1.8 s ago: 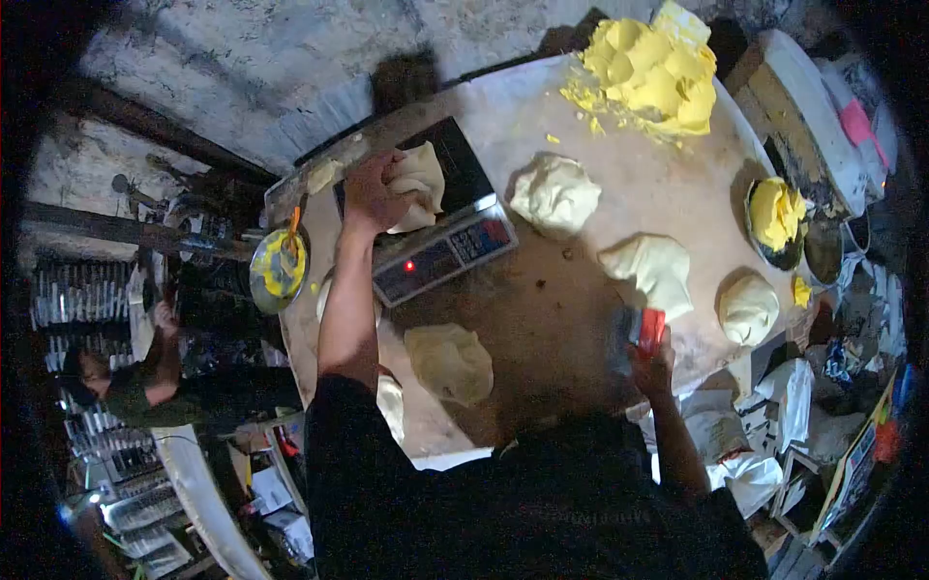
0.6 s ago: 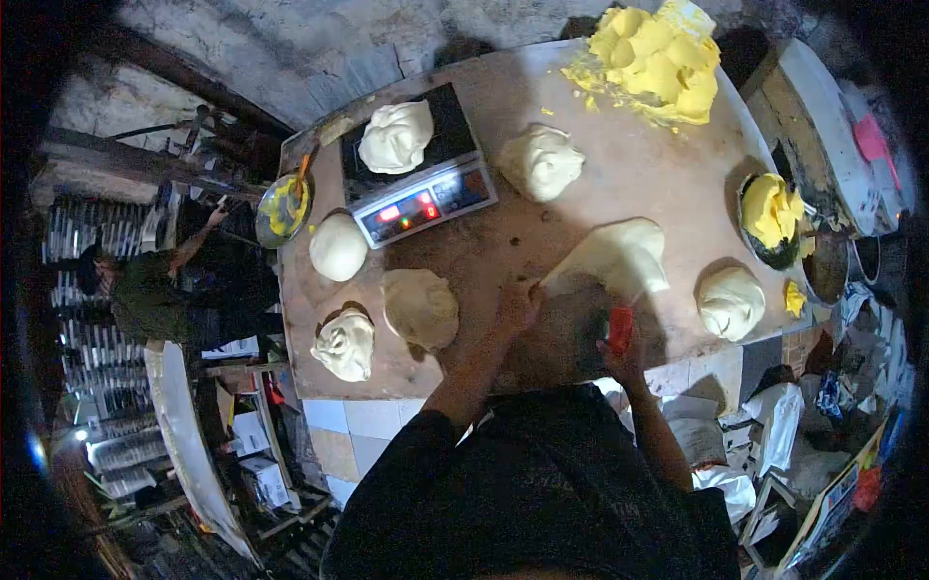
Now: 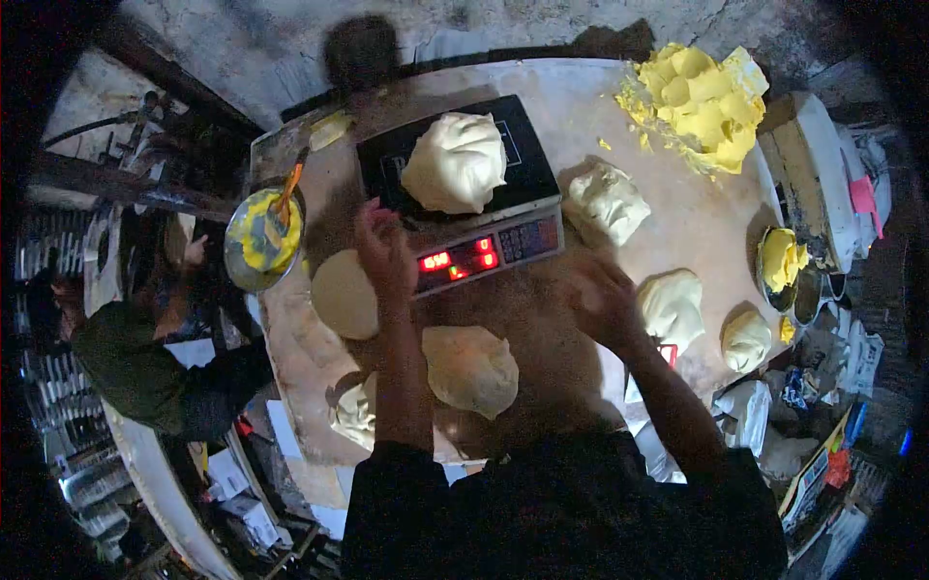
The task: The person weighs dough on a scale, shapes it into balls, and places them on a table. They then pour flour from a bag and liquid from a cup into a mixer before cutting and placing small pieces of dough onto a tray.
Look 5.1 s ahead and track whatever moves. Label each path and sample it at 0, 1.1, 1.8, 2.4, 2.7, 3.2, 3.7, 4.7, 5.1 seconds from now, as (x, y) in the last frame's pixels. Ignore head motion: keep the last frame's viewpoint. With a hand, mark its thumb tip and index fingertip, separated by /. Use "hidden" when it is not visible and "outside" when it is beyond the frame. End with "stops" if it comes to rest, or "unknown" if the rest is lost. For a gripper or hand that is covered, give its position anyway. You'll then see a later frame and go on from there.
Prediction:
red and grey dough scraper: (656, 365) (656, 365) (682, 348) (696, 314) stops
folded lump of pale dough: (456, 162) (725, 231) (715, 246) stops
oblong lump of pale dough: (671, 307) (700, 313) (629, 276) (454, 163) stops
round lump of pale dough: (470, 370) (470, 370) (470, 370) (470, 370) (465, 374) (579, 378) (545, 320) (558, 387) (567, 340)
left hand: (397, 217)/(386, 205) (683, 311)/(689, 280) (636, 231)/(638, 214) (389, 232)/(344, 212) (392, 383)/(374, 372) (482, 415)/(478, 411) (599, 314)/(564, 276) (556, 402)/(538, 379) (601, 345)/(589, 302)
right hand: (567, 292)/(571, 266) (766, 258)/(748, 242) (686, 357)/(691, 344) (565, 394)/(556, 391) (497, 373)/(485, 368) (622, 374)/(603, 374) (611, 335)/(608, 309) (577, 405)/(570, 382) (582, 367)/(597, 336)

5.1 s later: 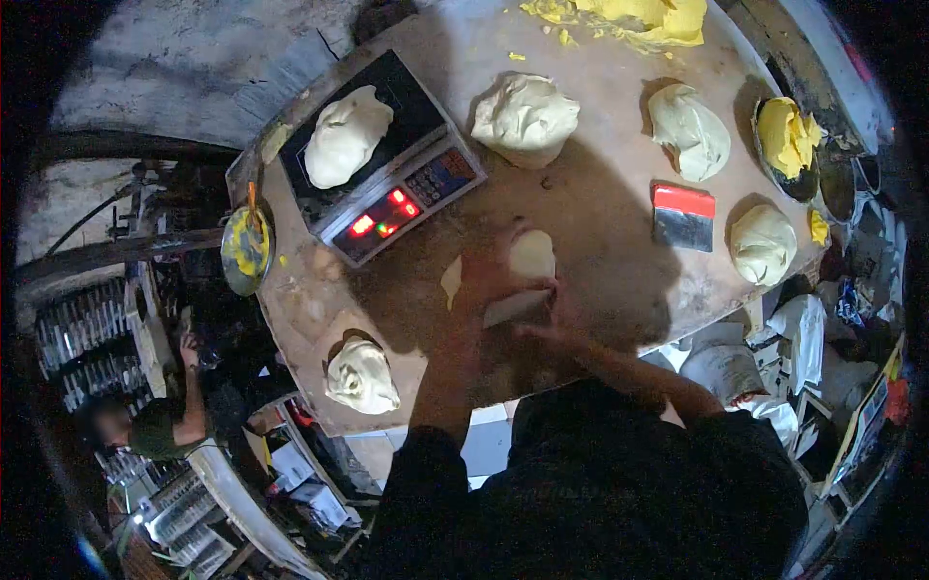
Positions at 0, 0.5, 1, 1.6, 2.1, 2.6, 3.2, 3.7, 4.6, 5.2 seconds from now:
round lump of pale dough: (508, 273) (499, 372) (524, 323) (517, 336) (536, 323) (521, 265) (519, 296) (506, 340) (479, 341) (289, 315)
left hand: (541, 272)/(519, 227) (522, 420)/(510, 391) (507, 330)/(490, 314) (532, 354)/(521, 333) (551, 413)/(534, 370) (510, 254)/(481, 222) (535, 286)/(505, 241) (502, 376)/(465, 339) (457, 385)/(447, 358) (294, 434)/(291, 433)
right hand: (529, 301)/(541, 263) (504, 426)/(503, 381) (539, 323)/(536, 299) (521, 359)/(509, 332) (546, 407)/(529, 370) (494, 198)/(497, 195) (540, 277)/(536, 259) (476, 336)/(481, 311) (463, 347)/(474, 336) (308, 360)/(322, 351)

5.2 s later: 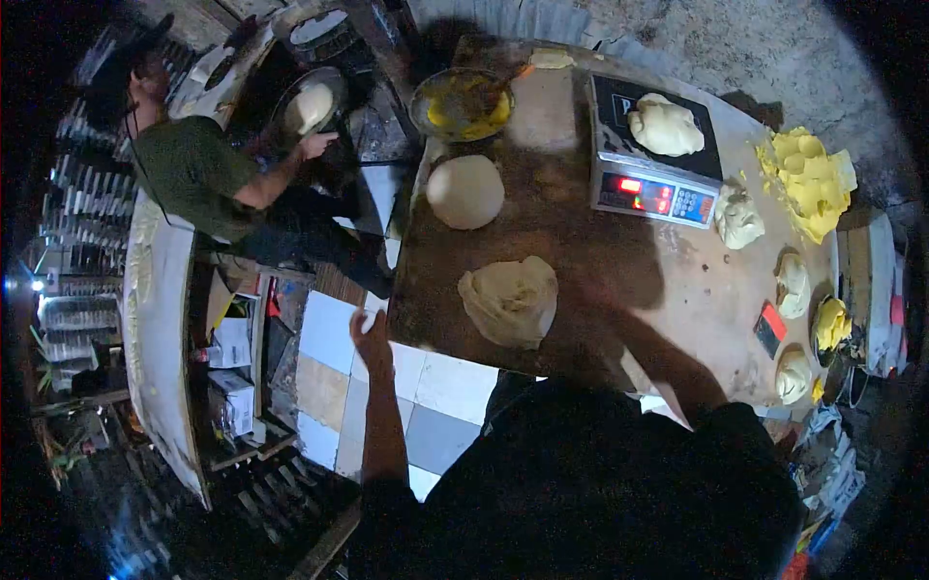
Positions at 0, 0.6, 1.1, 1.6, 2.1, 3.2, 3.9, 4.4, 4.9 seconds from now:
round lump of pale dough: (509, 300) (622, 311) (672, 296) (664, 297) (678, 327) (606, 362) (660, 324) (669, 313) (694, 331)
left hand: (380, 310)/(363, 306) (505, 271)/(495, 260) (706, 340)/(706, 317) (699, 331)/(693, 305) (691, 398)/(700, 361) (629, 381)/(623, 359) (673, 292)/(648, 284) (706, 328)/(688, 305) (715, 384)/(704, 357)
right hand: (563, 243)/(553, 246) (651, 352)/(648, 340) (745, 282)/(719, 271) (676, 340)/(682, 319) (699, 368)/(704, 356) (636, 393)/(635, 368) (687, 291)/(700, 277) (681, 327)/(676, 310) (692, 387)/(697, 355)

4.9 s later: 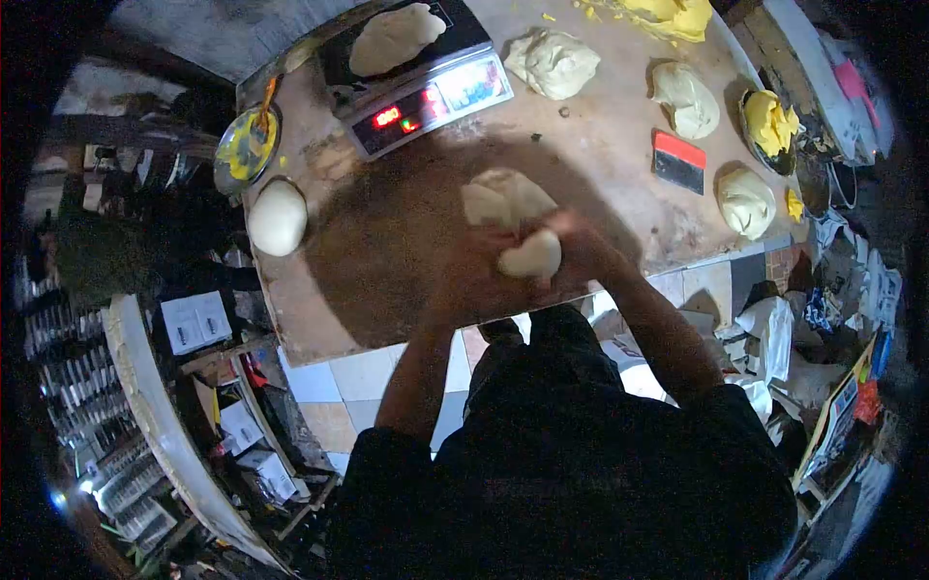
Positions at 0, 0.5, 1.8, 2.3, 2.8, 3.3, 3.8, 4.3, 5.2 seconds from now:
round lump of pale dough: (515, 222) (514, 180) (485, 234) (486, 260) (365, 280) (297, 304) stops
round lump of pale dough: (552, 64) (552, 64) (552, 64) (552, 64) (552, 64) (552, 64) (549, 49) (581, 91) (569, 165)
left hand: (544, 281)/(525, 250) (500, 154)/(484, 139) (482, 230)/(447, 201) (458, 271)/(424, 255) (337, 296)/(324, 293) (287, 299)/(258, 300) (329, 260)/(300, 257) (395, 257)/(369, 236) (605, 159)/(597, 134)
right hand: (535, 291)/(528, 249) (497, 117)/(499, 114) (459, 198)/(455, 196) (516, 206)/(515, 207) (349, 238)/(360, 243) (388, 244)/(391, 244) (550, 59)/(554, 58) (602, 95)/(589, 101) (627, 201)/(637, 188)

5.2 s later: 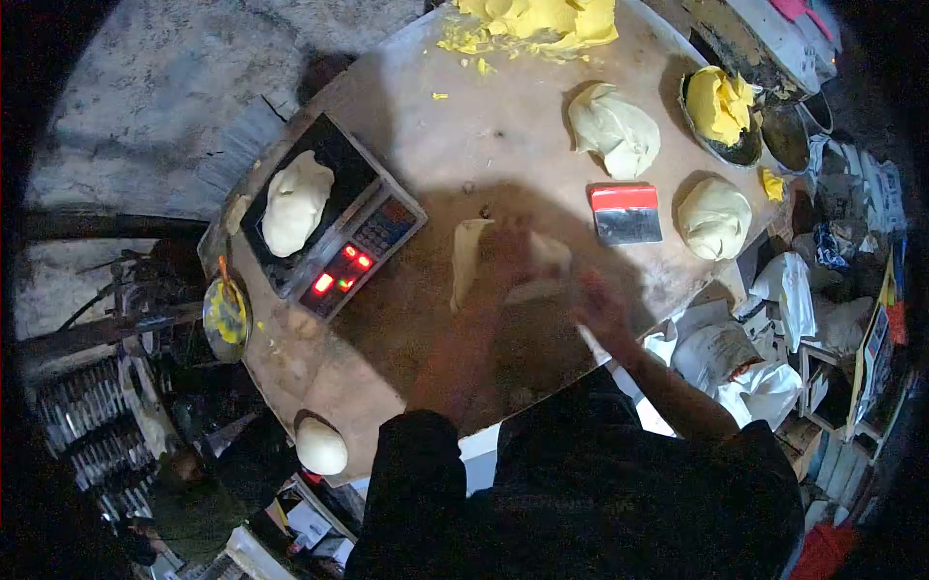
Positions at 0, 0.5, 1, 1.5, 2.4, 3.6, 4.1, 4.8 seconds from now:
round lump of pale dough: (508, 264) (496, 393) (511, 379) (484, 295) (506, 384) (468, 387) (481, 278) (490, 301)
left hand: (540, 250)/(526, 222) (515, 417)/(506, 395) (518, 430)/(505, 399) (516, 276)/(495, 247) (524, 446)/(511, 408) (505, 446)/(485, 406) (471, 259)/(448, 230) (508, 312)/(493, 259)
right hand: (571, 294)/(580, 274) (500, 434)/(487, 400) (535, 420)/(525, 400) (493, 326)/(496, 297) (523, 425)/(508, 395) (492, 426)/(468, 391) (465, 238)/(465, 223) (508, 290)/(509, 260)

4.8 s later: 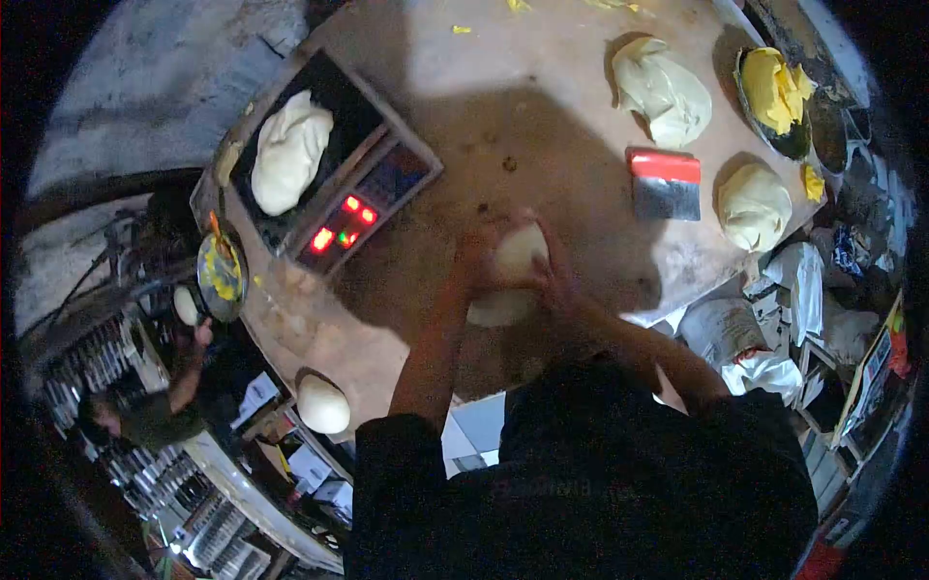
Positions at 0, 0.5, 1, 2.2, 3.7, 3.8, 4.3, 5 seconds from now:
red and grey dough scraper: (665, 184) (665, 184) (665, 184) (665, 184) (398, 243) (399, 244) (397, 252) (397, 252)
folded lump of pale dough: (660, 91) (660, 91) (660, 91) (660, 91) (644, 217) (598, 260) (554, 280) (535, 399)
round lump of pale dough: (511, 270) (483, 324) (487, 337) (270, 343) stops
left hand: (530, 284)/(517, 222) (482, 353)/(442, 306) (467, 373)/(423, 347) (279, 343)/(250, 347) (405, 271)/(401, 252) (404, 279)/(402, 263) (530, 298)/(507, 258) (552, 430)/(542, 382)
right hand: (531, 258)/(534, 222) (457, 286)/(456, 271) (465, 286)/(470, 284) (514, 255)/(527, 225) (650, 311)/(656, 271) (603, 367)/(598, 338) (591, 202)/(588, 184) (547, 408)/(535, 374)

